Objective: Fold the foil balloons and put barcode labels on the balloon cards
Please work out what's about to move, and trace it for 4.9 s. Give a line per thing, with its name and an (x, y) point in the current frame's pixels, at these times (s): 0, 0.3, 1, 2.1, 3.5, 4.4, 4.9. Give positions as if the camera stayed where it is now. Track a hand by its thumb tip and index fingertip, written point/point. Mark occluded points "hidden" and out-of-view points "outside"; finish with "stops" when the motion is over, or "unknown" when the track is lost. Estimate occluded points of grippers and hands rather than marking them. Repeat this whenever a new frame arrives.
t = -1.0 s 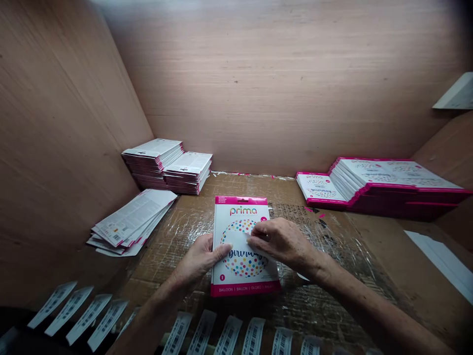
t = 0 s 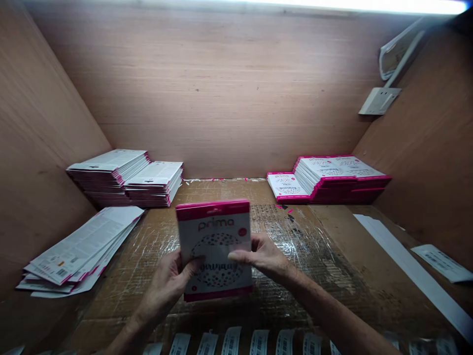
bundle of pink and white balloon cards: (216, 250) (231, 246) (219, 248) (220, 266) hidden (52, 312) (123, 270)
white paper strip: (222, 254) (231, 247) (220, 248) (221, 259) hidden (121, 276) (150, 257)
white barcode label: outside outside outside outside outside outside (136, 255)
left hand: (209, 256)/(209, 251) (185, 254)/(210, 260) (188, 239)/(196, 240) (204, 258)/(216, 261) unknown
right hand: (231, 256)/(227, 251) (244, 251)/(236, 236) (232, 250)/(229, 242) (232, 258)/(224, 251) (48, 322)/(66, 318) (145, 283)/(171, 280) (175, 249)/(193, 253)

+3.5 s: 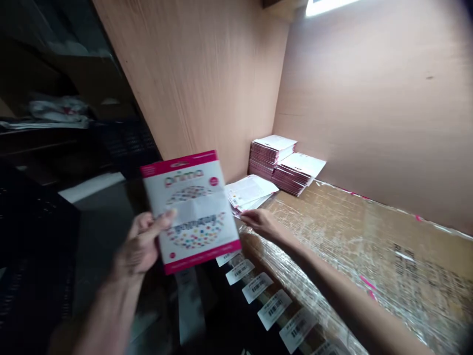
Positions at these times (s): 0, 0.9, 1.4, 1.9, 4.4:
bundle of pink and white balloon cards: (191, 212) (297, 228) (306, 230) (313, 231) outside
white paper strip: (192, 208) (306, 225) (317, 226) (325, 226) hidden
white barcode label: (235, 213) (384, 245) (375, 226) (361, 223) hidden
left hand: (182, 215)/(179, 215) (302, 222)/(290, 228) unknown
right hand: (241, 219)/(241, 223) (352, 249)/(360, 262) (349, 236)/(361, 252) (338, 227)/(352, 237) (326, 130)/(320, 127)

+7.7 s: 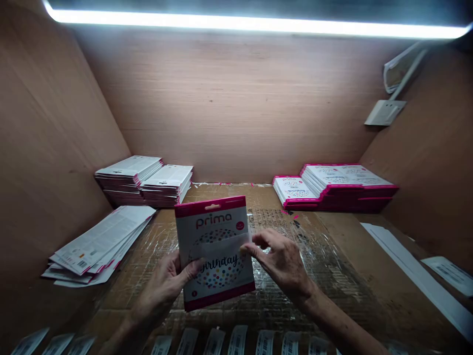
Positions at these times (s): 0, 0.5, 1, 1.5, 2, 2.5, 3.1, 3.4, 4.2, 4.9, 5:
bundle of pink and white balloon cards: (215, 253) (232, 262) (240, 262) (235, 259) (230, 264) (225, 269) (215, 268) (164, 281) (9, 334) (166, 260) (183, 252)
white paper strip: (220, 248) (232, 257) (242, 254) (232, 250) (227, 260) (224, 262) (216, 262) (164, 275) outside (166, 255) (182, 248)
white barcode label: (30, 342) (30, 342) (30, 342) (30, 342) (30, 342) (30, 342) (30, 342) (30, 342) outside (180, 247) (181, 246)
left hand: (206, 261)/(209, 252) (223, 265)/(227, 263) (194, 249)/(228, 261) (178, 241)/(202, 253) (205, 250)/(213, 259) (205, 254)/(215, 257) (204, 261)/(209, 259) (140, 276)/(148, 274) outside unknown
right hand: (243, 247)/(251, 247) (244, 262)/(239, 262) (259, 260)/(244, 248) (247, 255)/(239, 255) (242, 263)/(234, 262) (237, 266)/(228, 265) (226, 265)/(220, 265) (199, 275)/(189, 276) (76, 342)/(100, 340) (190, 247)/(200, 254) (190, 244)/(200, 252)

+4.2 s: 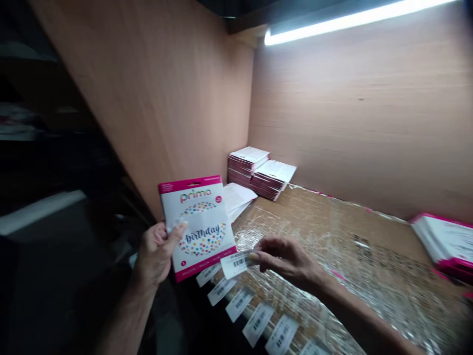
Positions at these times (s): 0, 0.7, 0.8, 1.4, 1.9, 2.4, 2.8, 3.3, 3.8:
bundle of pink and white balloon cards: (198, 227) (290, 237) (303, 239) (327, 245) outside (468, 235) stops
bundle of pink and white balloon cards: hidden hidden hidden hidden hidden hidden (248, 151) (241, 148) (292, 158)
white paper strip: (198, 221) (291, 232) (304, 233) (329, 239) outside hidden hidden hidden hidden
white barcode label: (238, 262) (310, 233) (311, 232) (339, 238) hidden hidden hidden hidden hidden
right hand: (246, 255)/(249, 263) (316, 237)/(320, 248) (314, 235)/(318, 247) (332, 237)/(339, 234) outside (406, 214)/(416, 222) (260, 166)/(263, 159) (247, 156)/(250, 156) (311, 166)/(310, 173)

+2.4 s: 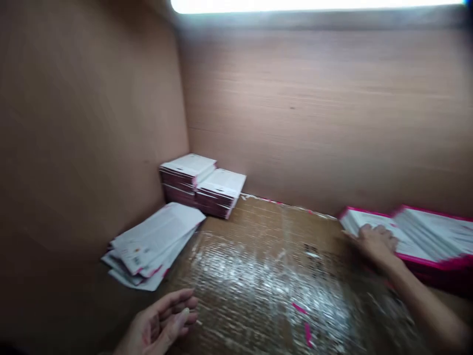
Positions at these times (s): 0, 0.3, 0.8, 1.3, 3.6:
bundle of pink and white balloon cards: hidden (182, 165) (174, 161) (228, 179) (332, 329)
right hand: (334, 218)/(340, 224) (199, 185)/(204, 174) (183, 170)/(188, 170) (252, 189)/(253, 196) (335, 346)/(322, 318)

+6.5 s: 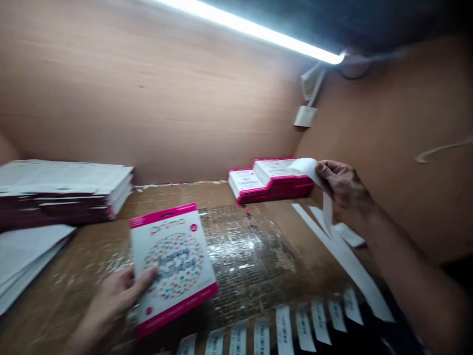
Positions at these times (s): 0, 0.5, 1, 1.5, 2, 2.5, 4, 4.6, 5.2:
bundle of pink and white balloon cards: (174, 266) (144, 285) (140, 290) (133, 275) (153, 274) (167, 270) (147, 279) outside hidden
white paper strip: (319, 179) (191, 267) (151, 273) (148, 269) (159, 274) (173, 267) (156, 271) outside hidden
left hand: (164, 268)/(167, 273) (123, 292)/(135, 288) (117, 294)/(129, 289) (114, 288)/(123, 276) (137, 283)/(144, 271) (103, 280)/(128, 279) (124, 279)/(144, 276) unknown
right hand: (310, 163)/(306, 169) (163, 250)/(177, 258) (154, 265)/(167, 267) (171, 256)/(183, 250) (167, 273)/(168, 269) (185, 265)/(177, 260) (158, 272)/(162, 272) outside outside

